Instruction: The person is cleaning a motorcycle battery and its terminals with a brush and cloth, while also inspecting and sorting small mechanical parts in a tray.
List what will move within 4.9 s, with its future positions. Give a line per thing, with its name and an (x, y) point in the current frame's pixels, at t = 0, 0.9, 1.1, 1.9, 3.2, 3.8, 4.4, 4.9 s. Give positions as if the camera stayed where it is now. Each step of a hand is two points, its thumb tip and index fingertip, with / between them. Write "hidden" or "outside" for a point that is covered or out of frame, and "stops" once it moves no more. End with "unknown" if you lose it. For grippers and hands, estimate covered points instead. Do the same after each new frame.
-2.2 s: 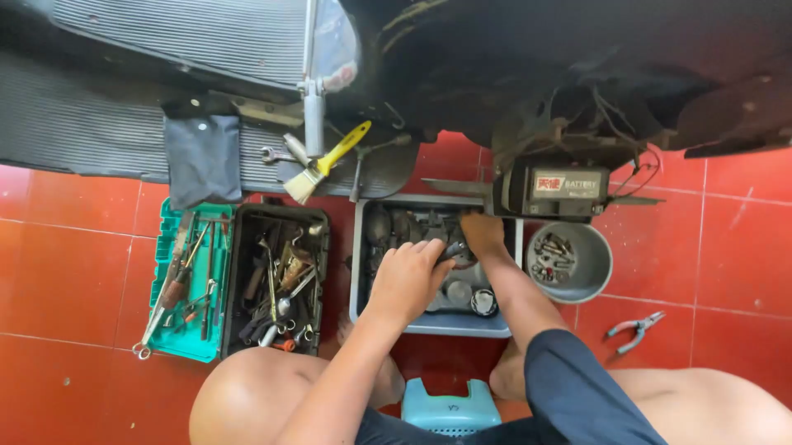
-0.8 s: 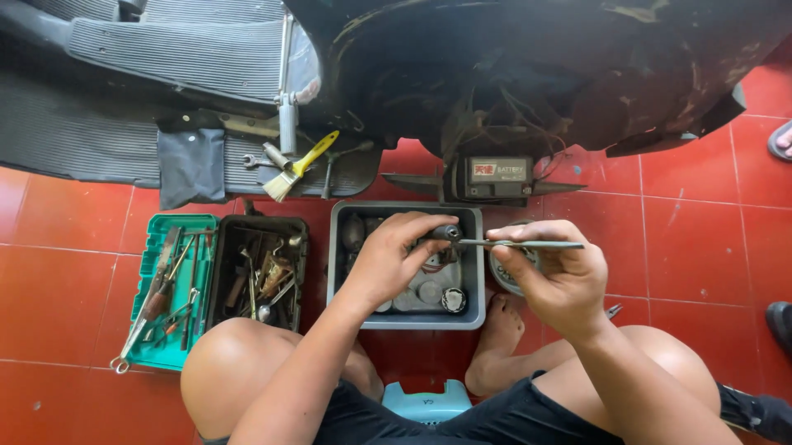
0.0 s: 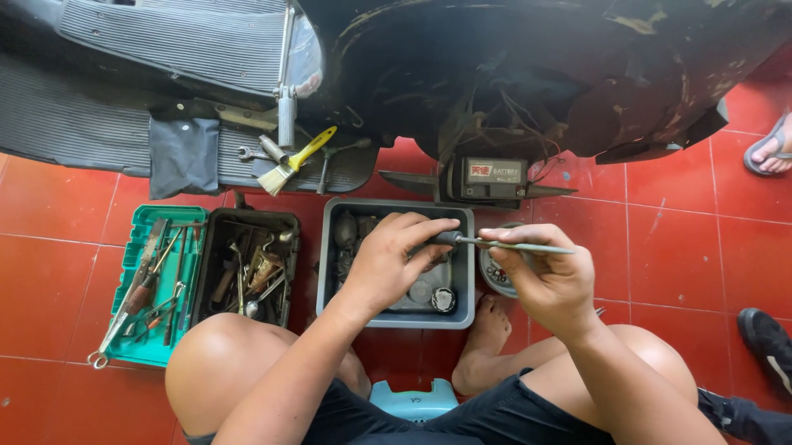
dark cylindrical sleeve: (443, 237) (447, 247) (438, 236) (428, 242) (498, 174) (474, 242) (506, 262) (533, 259)
thin metal rod: (515, 246) (485, 254) (471, 245) (457, 254) (545, 192) (505, 249) (507, 278) (530, 273)
left hand: (449, 246)/(457, 222) (446, 250)/(455, 231) (434, 235)/(444, 219) (420, 223)/(435, 224) (433, 234)/(416, 187) (463, 263)/(463, 212) (499, 276)/(493, 267) (491, 282)/(486, 277)
right hand: (490, 249)/(500, 239) (489, 259)/(492, 251) (474, 266)/(490, 218) (470, 262)/(472, 259) (569, 196)/(551, 213) (509, 252)/(508, 247) (500, 278)/(497, 281) (525, 278)/(527, 278)

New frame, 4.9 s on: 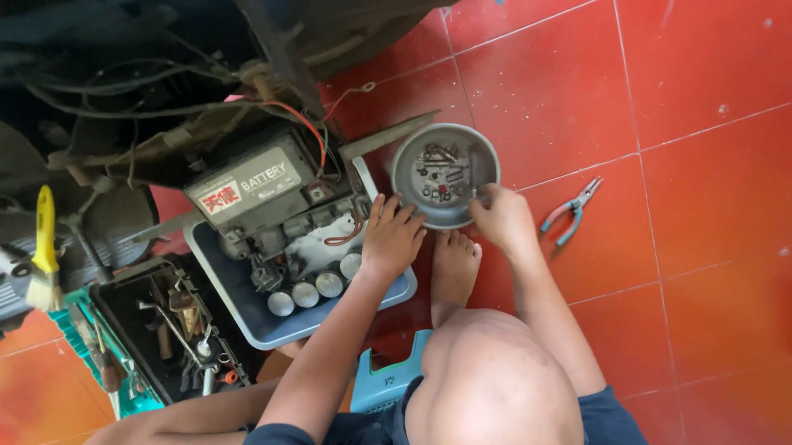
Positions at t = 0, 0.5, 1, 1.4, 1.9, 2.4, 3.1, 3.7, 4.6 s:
black motorcycle battery: (257, 188) (257, 188) (257, 188) (257, 188) (257, 188) (257, 188) (277, 176) (203, 333) (165, 378)
yellow-handled paintbrush: (45, 251) (45, 251) (45, 251) (45, 251) (67, 237) (101, 298) (336, 241) (281, 301) (251, 313)
dark cylindrical sleeve: (476, 167) (456, 157) stops
thin metal rod: (475, 192) (468, 194) (461, 197) stops
left hand: (427, 228)/(422, 220) (425, 223)/(426, 221) (390, 249)/(387, 236) (87, 298)/(42, 293) (89, 268)/(55, 264) (74, 317)/(76, 323) (297, 212)/(218, 143) (251, 330)/(135, 352) (212, 391)/(110, 369)
right hand: (468, 204)/(476, 195) (459, 186)/(474, 188) (499, 202)/(500, 195) (426, 255)/(421, 235) (356, 352)/(347, 293) (229, 413)/(168, 392) (370, 351)/(353, 274) (277, 417)/(282, 344) (272, 378)/(265, 319)

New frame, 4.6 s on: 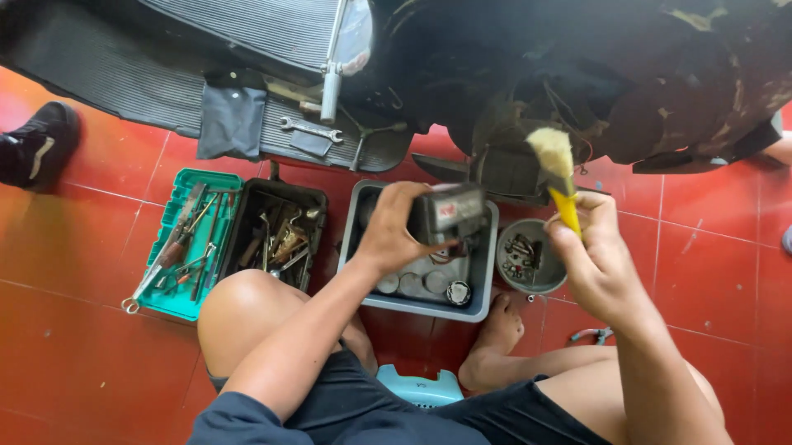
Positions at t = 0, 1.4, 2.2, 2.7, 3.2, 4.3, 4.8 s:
black motorcycle battery: (448, 215) (457, 232) (452, 234) (445, 231) (446, 229) (436, 200) (406, 180)
yellow-handled paintbrush: (563, 195) (590, 237) (525, 252) (519, 246) (507, 254) (606, 238) (483, 259)
left hand: (451, 244)/(427, 192) (456, 259)/(443, 206) (456, 262)/(444, 210) (452, 260)/(435, 209) (444, 256)/(432, 207) (445, 230)/(410, 182) (424, 220)/(372, 157)
right hand: (561, 226)/(570, 200) (558, 207)/(567, 207) (490, 234)/(492, 230) (496, 225)/(494, 230) (473, 235)/(474, 233) (603, 210)/(582, 211) (480, 263)/(485, 257)

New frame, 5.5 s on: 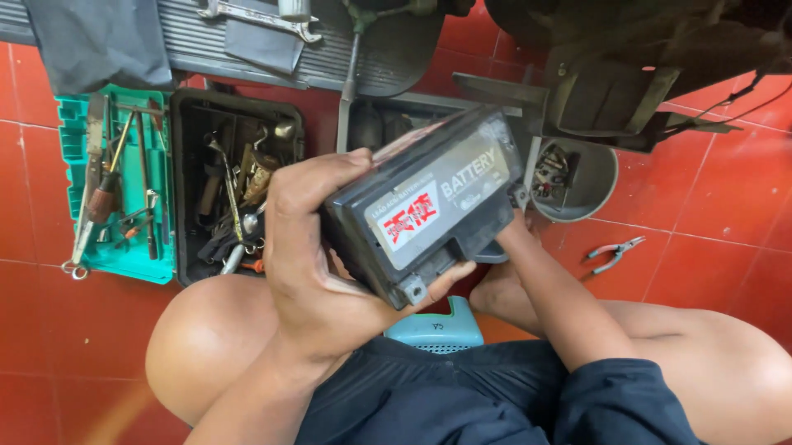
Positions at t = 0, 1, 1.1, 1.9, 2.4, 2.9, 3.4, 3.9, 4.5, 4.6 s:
black motorcycle battery: (429, 204) (461, 205) (460, 204) (464, 215) (509, 276) (543, 293) (505, 296) (543, 232) (551, 255) (551, 256)
yellow-handled paintbrush: hidden hidden hidden (544, 194) (700, 284) (729, 317) (733, 366) (722, 280) (644, 252) (643, 252)
small metal terminal nut: hidden hidden hidden hidden (627, 266) (637, 300) (620, 339) (642, 242) hidden hidden
left hand: (467, 273)/(357, 168) (468, 268)/(401, 172) (475, 272)/(409, 172) (470, 262)/(409, 174) (502, 290)/(496, 206) (521, 317)/(527, 231) (448, 294)/(493, 269) (571, 282)/(505, 195) (550, 288)/(542, 219) (548, 290)/(545, 220)
right hand: (482, 226)/(484, 225) (460, 191)/(463, 202) (457, 193)/(463, 200) (513, 214)/(511, 203) (627, 278)/(644, 275) (640, 310)/(646, 282) (623, 355)/(636, 345) (662, 248)/(658, 243) (614, 222)/(586, 208) (613, 221)/(584, 207)

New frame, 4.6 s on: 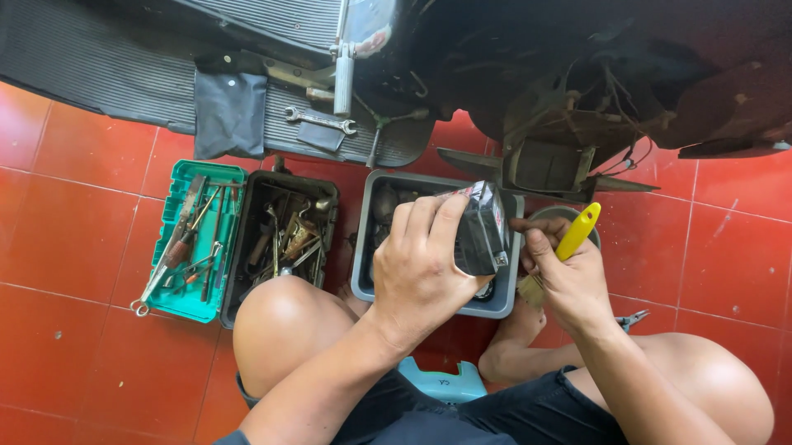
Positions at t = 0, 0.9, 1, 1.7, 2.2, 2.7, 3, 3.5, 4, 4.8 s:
black motorcycle battery: (478, 229) (481, 234) (488, 238) (498, 269) (492, 269) (486, 271) (485, 273) (478, 272) (476, 247) (489, 225)
yellow-handled paintbrush: (563, 250) (632, 302) (634, 308) (645, 319) (647, 336) (621, 349) (624, 351) (651, 351) (645, 349) (608, 299)
small metal terminal nut: hidden (554, 271) (553, 277) (560, 294) (557, 292) hidden hidden hidden hidden hidden
left hand: (485, 261)/(465, 198) (477, 277)/(461, 204) (478, 277)/(457, 202) (492, 324)/(464, 231) (494, 327)/(455, 235) (495, 334)/(441, 245) (497, 336)/(441, 249) (491, 330)/(430, 247) (476, 298)/(439, 215) (484, 234)/(467, 196)
right hand: (535, 226)/(520, 223) (556, 281)/(563, 265) (557, 286)/(562, 275) (564, 305)/(568, 295) (564, 316)/(561, 292) (551, 328)/(571, 300) (545, 328)/(568, 300) (595, 349)/(595, 283) (600, 337)/(583, 268) (576, 267)/(563, 231)

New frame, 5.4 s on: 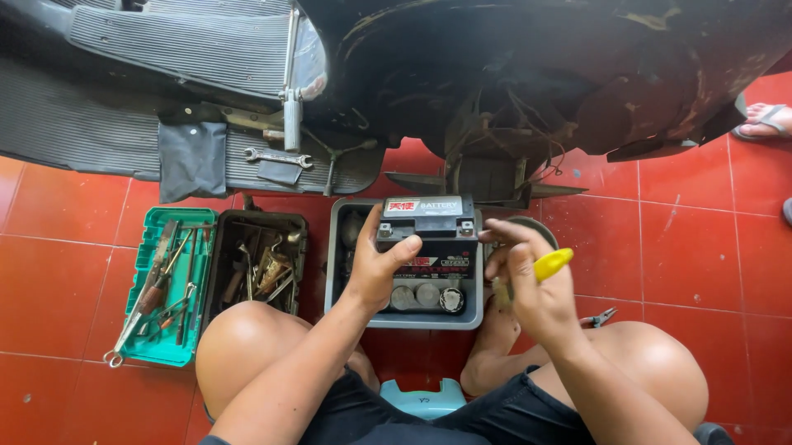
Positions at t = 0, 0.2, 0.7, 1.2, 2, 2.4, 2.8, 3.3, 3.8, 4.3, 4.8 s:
black motorcycle battery: (427, 232) (439, 230) (429, 241) (438, 248) (465, 250) (468, 261) (492, 267) (772, 259) (661, 240) (468, 257) (454, 263)
yellow-handled paintbrush: (536, 271) (530, 262) (464, 281) (524, 278) (519, 261) (530, 297) (562, 304) outside (736, 291) (531, 273) (529, 295)
left hand: (424, 237)/(408, 208) (449, 260)/(411, 209) (437, 272)/(407, 219) (454, 278)/(420, 225) (464, 280)/(435, 224) (362, 222)/(435, 196) (375, 225)/(430, 208) (484, 231)/(510, 233) (509, 252)/(501, 220) (469, 298)/(414, 228) (454, 289)/(439, 255)
right hand: (524, 243)/(492, 218) (551, 220)/(505, 204) (474, 247)/(458, 238) (524, 253)/(521, 259) (460, 305)/(490, 217) (460, 295)/(511, 231) (486, 299)/(538, 232) (769, 296)/outside (666, 263)/(733, 226) (476, 291)/(512, 213) (526, 261)/(475, 267)

